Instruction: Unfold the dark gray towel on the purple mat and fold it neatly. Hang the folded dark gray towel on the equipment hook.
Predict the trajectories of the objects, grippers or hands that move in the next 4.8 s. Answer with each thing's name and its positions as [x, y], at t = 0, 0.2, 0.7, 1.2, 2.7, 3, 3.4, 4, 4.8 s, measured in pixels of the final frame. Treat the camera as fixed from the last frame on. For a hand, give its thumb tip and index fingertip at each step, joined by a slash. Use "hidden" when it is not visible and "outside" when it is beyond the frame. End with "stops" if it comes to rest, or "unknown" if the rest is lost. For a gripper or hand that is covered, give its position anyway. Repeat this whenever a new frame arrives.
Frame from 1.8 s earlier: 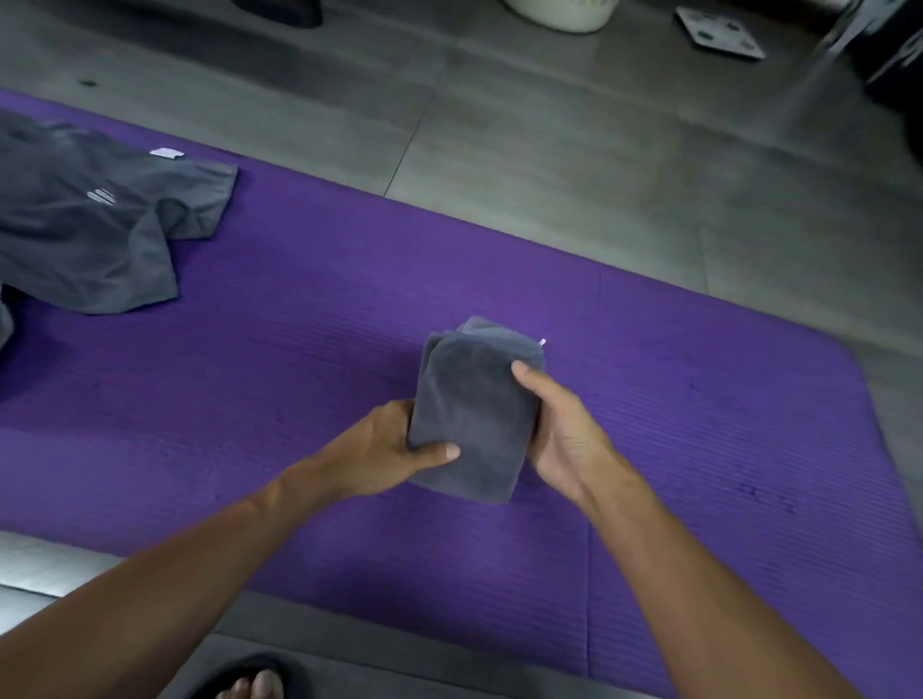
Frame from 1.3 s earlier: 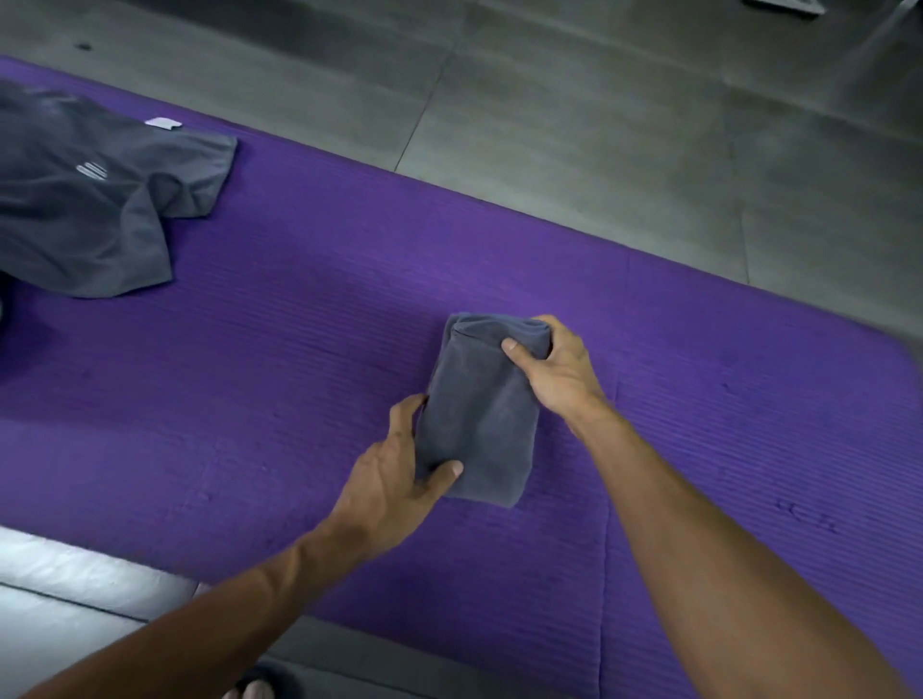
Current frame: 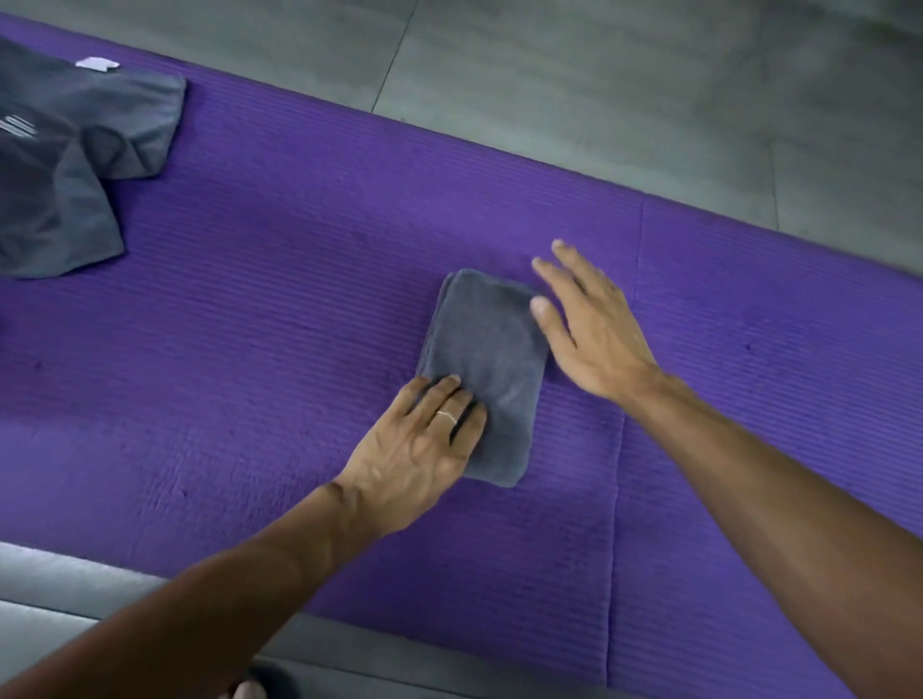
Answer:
dark gray towel: [486, 375] [476, 350] [423, 311] outside hidden hidden hidden hidden outside
left hand: [447, 458]/[466, 408] [450, 426]/[449, 375] [374, 350]/[349, 309] [842, 553]/[659, 449] unknown
right hand: [534, 301]/[539, 263] [513, 448]/[510, 338] [474, 333]/[489, 302] outside unknown

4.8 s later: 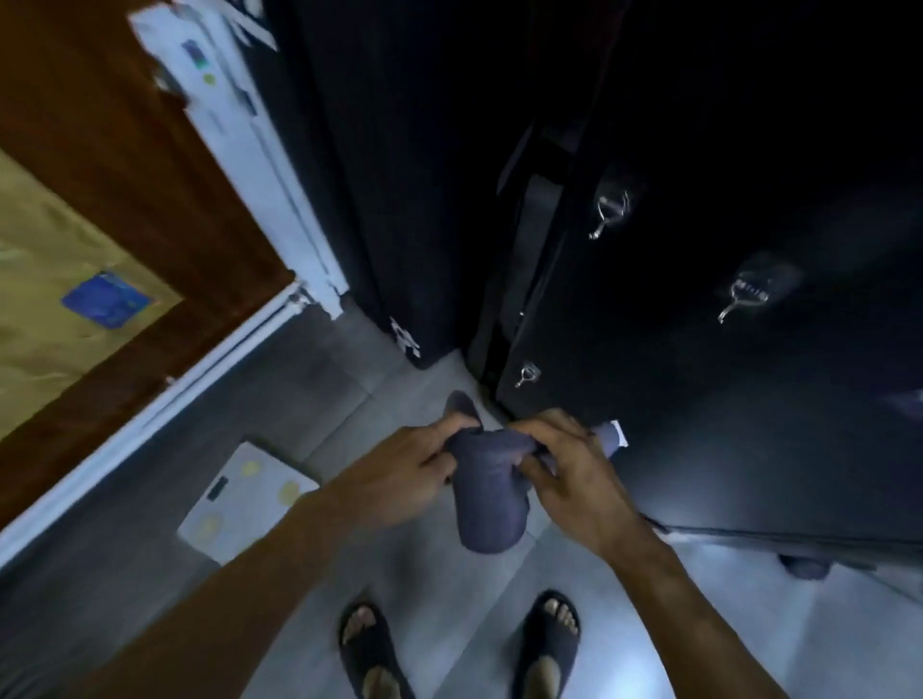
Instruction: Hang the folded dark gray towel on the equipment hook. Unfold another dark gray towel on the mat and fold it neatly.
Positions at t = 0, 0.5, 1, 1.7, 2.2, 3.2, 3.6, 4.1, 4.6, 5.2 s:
dark gray towel: [492, 483] [505, 401] [507, 407] [510, 411] [509, 406] hidden hidden [538, 431] [538, 431] hidden
left hand: [462, 458]/[486, 426] [514, 362]/[514, 368] [521, 369]/[510, 365] [529, 380]/[522, 380] [507, 382]/[505, 371] [429, 625]/[392, 591] outside unknown
right hand: [529, 459]/[506, 440] [534, 390]/[531, 389] [534, 393]/[543, 405] [529, 400]/[523, 390] [531, 395]/[543, 387] [390, 505]/[371, 443] outside unknown

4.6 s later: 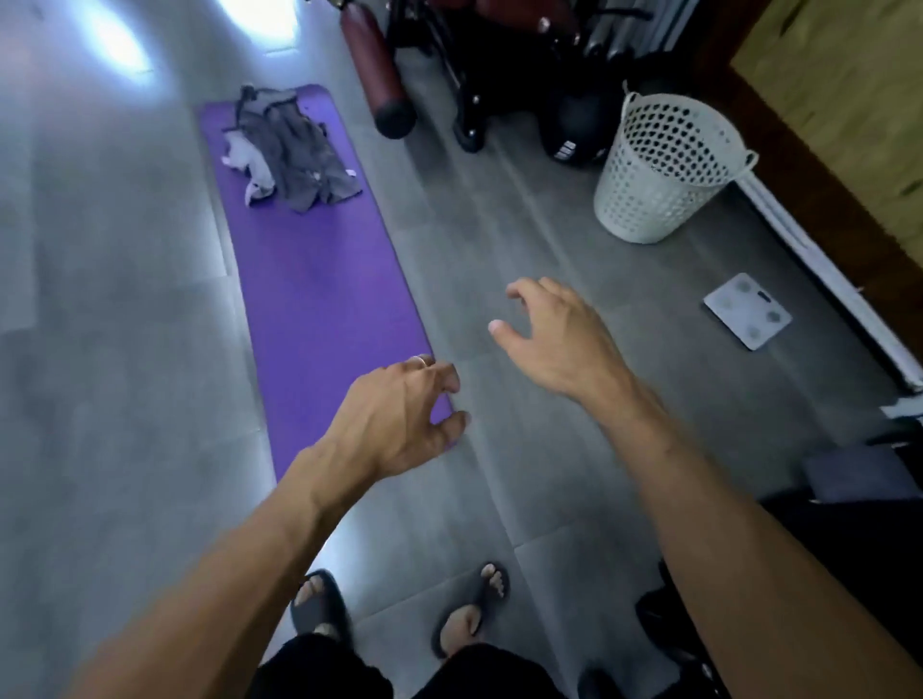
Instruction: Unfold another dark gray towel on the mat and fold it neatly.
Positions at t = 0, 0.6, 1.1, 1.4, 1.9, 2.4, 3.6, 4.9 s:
dark gray towel with white logo: [277, 121] [277, 121] [277, 121] [277, 121] [277, 121] [277, 121] [300, 146] [339, 301]
dark gray towel with white tag: [317, 173] [317, 173] [317, 173] [317, 173] [317, 173] [317, 173] [343, 230] [339, 189]
left hand: [466, 413]/[455, 387] outside outside outside outside/[6, 51] [184, 127]/[191, 125] [277, 129]/[280, 127] [319, 256]/[319, 249]
right hand: [493, 322]/[508, 294] outside outside outside [51, 5]/[79, 9] [215, 99]/[230, 99] [269, 156]/[293, 159] [306, 283]/[329, 280]

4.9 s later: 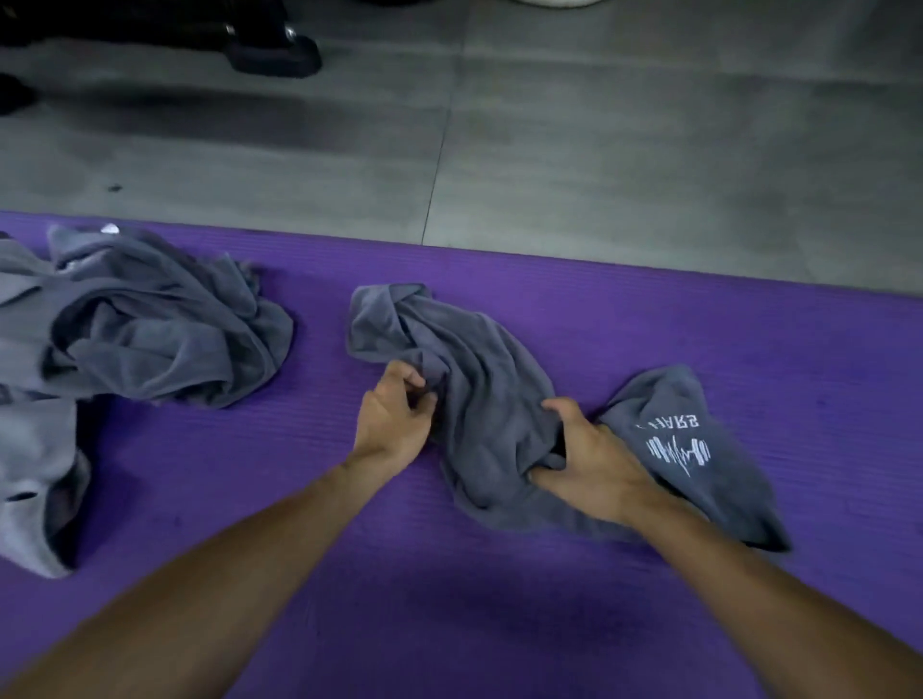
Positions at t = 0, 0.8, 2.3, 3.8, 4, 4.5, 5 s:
dark gray towel with white logo: [526, 432] [511, 500] [445, 503] [586, 503] [591, 466] [554, 455] [531, 441]
left hand: [433, 399]/[419, 385] [360, 478]/[340, 480] [341, 341]/[335, 329] [602, 409]/[624, 404] [622, 365]/[630, 342] [696, 606]/[708, 531] [654, 493]/[651, 470]
right hand: [526, 469]/[543, 398] [462, 369]/[499, 327] [462, 358]/[474, 352] [720, 409]/[720, 407] [727, 331]/[740, 314] [804, 635]/[810, 580] [750, 530]/[773, 488]

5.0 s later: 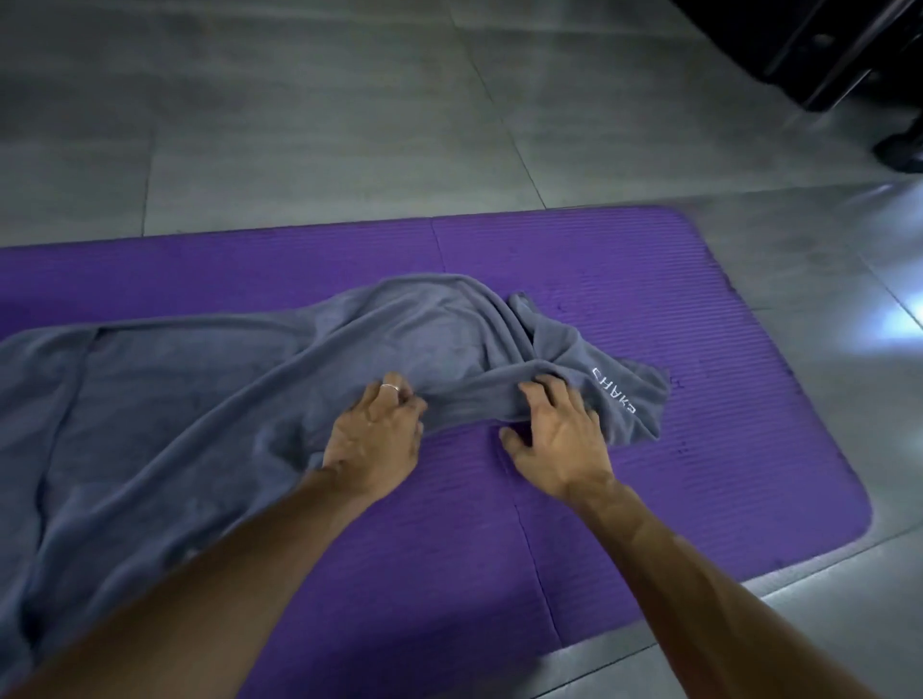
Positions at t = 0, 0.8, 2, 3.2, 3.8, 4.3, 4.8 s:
dark gray towel with white logo: [296, 418] [349, 416] [523, 420] [489, 360] [535, 356] [517, 385] [515, 394]
left hand: [425, 428]/[421, 408] [490, 563]/[471, 563] [700, 324]/[740, 310] [634, 316]/[630, 279] [688, 403]/[689, 362] [697, 481]/[683, 430] [708, 530]/[672, 499]
right hand: [508, 432]/[522, 390] [696, 535]/[677, 528] [824, 376]/[844, 383] [743, 293]/[747, 292] [808, 435]/[810, 426] [760, 437]/[776, 449] [786, 462]/[806, 455]

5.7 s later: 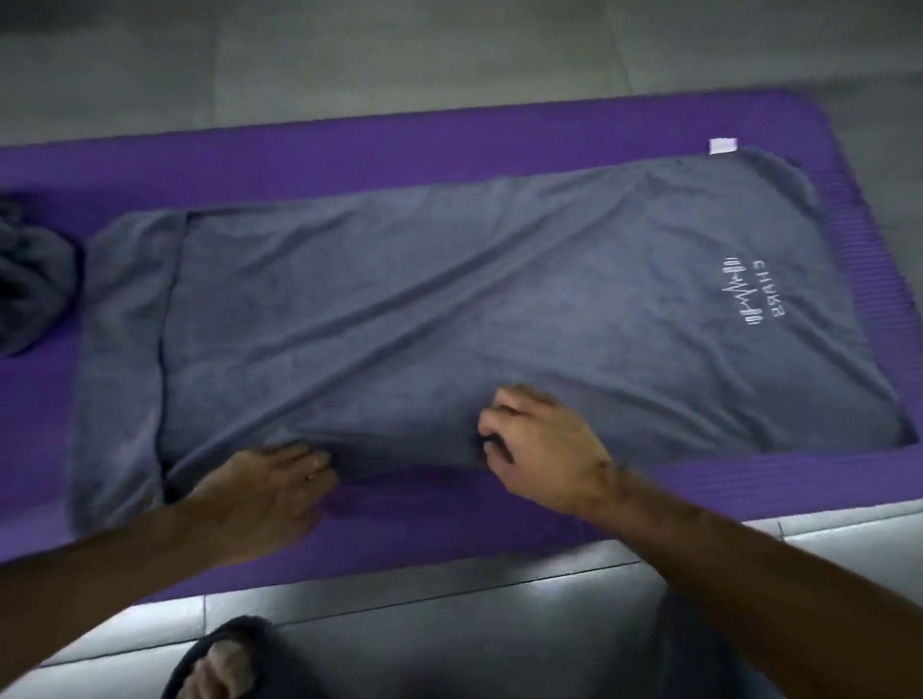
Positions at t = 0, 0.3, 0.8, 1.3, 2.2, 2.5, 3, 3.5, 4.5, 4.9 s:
dark gray towel with white logo: [469, 331] [477, 326] [479, 326] [474, 299] [425, 359] [433, 352] [455, 351] stops
left hand: [326, 504]/[322, 492] [303, 466]/[303, 463] [81, 521]/[39, 513] [49, 517]/[58, 538] [122, 479]/[106, 477] [127, 477]/[132, 489] [187, 426]/[137, 392] [276, 342]/[272, 301] [648, 243]/[626, 208] [685, 254]/[653, 220]
right hand: [494, 448]/[496, 447] [368, 481]/[376, 463] [222, 535]/[233, 489] [135, 423]/[156, 411] [117, 244]/[104, 230] [173, 278]/[161, 277] [137, 323]/[100, 293] [302, 261]/[309, 234] [686, 227]/[681, 198] [812, 177]/[810, 149]

